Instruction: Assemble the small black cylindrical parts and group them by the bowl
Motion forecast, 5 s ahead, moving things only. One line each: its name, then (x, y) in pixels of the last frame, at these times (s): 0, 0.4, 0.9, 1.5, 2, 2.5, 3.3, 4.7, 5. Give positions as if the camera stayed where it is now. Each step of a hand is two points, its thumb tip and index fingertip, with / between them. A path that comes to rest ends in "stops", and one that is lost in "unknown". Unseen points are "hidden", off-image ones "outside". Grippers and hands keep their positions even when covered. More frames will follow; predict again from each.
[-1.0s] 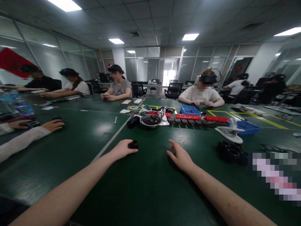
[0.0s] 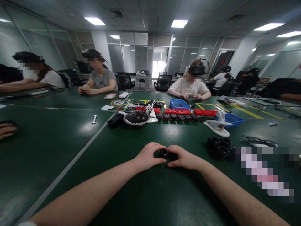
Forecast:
left hand: (166, 162)/(168, 149) (165, 160)/(163, 150) (163, 160)/(165, 150) (165, 163)/(167, 153) (165, 162)/(163, 153) (166, 164)/(167, 153) (164, 165)/(165, 155) stops
right hand: (169, 166)/(164, 155) (162, 160)/(168, 160) (165, 163)/(164, 158) (165, 167)/(162, 157) (162, 162)/(166, 157) (167, 166)/(164, 160) (164, 168)/(168, 161) (162, 165)/(167, 159) (162, 168)/(163, 157)

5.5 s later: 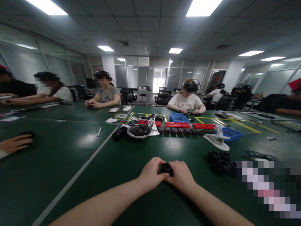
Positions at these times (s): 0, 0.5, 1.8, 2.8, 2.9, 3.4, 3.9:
left hand: (166, 175)/(165, 166) (168, 179)/(167, 169) (168, 179)/(170, 168) (167, 177)/(166, 166) (169, 178)/(167, 161) (167, 175)/(165, 164) (168, 179)/(171, 169)
right hand: (164, 176)/(169, 172) (166, 181)/(170, 174) (169, 182)/(169, 175) (164, 181)/(167, 170) (167, 181)/(165, 165) (164, 176)/(170, 173) (172, 181)/(171, 175)

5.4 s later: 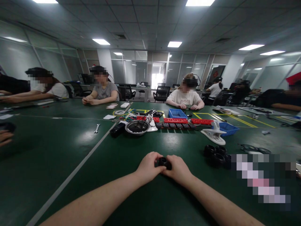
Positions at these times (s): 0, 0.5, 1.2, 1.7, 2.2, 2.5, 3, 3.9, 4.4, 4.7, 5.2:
right hand: (162, 171)/(167, 167) (163, 175)/(167, 169) (163, 173)/(167, 168) (167, 175)/(168, 171) (163, 174)/(164, 164) (163, 173)/(168, 169) (167, 178)/(166, 171) (165, 175)/(167, 170) (167, 176)/(164, 169) (162, 174)/(167, 167) (167, 175)/(168, 171)

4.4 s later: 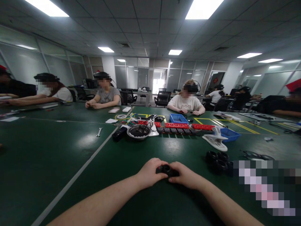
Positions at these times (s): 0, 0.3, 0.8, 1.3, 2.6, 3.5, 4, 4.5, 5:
right hand: (169, 181)/(166, 174) (164, 179)/(169, 173) (169, 180)/(170, 176) (169, 183)/(165, 173) (169, 184)/(166, 173) (165, 176)/(170, 174) (170, 179)/(166, 172) (164, 182)/(165, 167) (163, 179)/(169, 173)

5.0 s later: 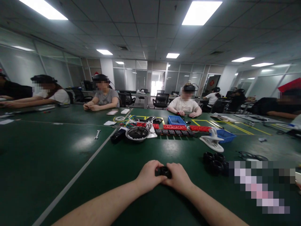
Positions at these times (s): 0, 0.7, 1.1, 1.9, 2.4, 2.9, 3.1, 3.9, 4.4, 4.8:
small black cylindrical part: (164, 171) (165, 173) (164, 177) (162, 175) (162, 176) (163, 177) (162, 176) (162, 176) (164, 177) (164, 179)
left hand: (164, 179)/(163, 171) (166, 179)/(165, 169) (164, 184)/(166, 173) (163, 180)/(162, 170) (162, 182)/(162, 172) (164, 186)/(165, 175) (163, 183)/(162, 174) (163, 184)/(162, 175) (164, 185)/(163, 175) (165, 188)/(164, 177)
right hand: (161, 181)/(167, 174) (164, 182)/(167, 178) (164, 190)/(162, 173) (164, 186)/(163, 172) (161, 184)/(166, 180) (166, 189)/(166, 182) (162, 183)/(166, 180) (160, 184)/(166, 178) (163, 188)/(166, 182) (164, 192)/(160, 178)

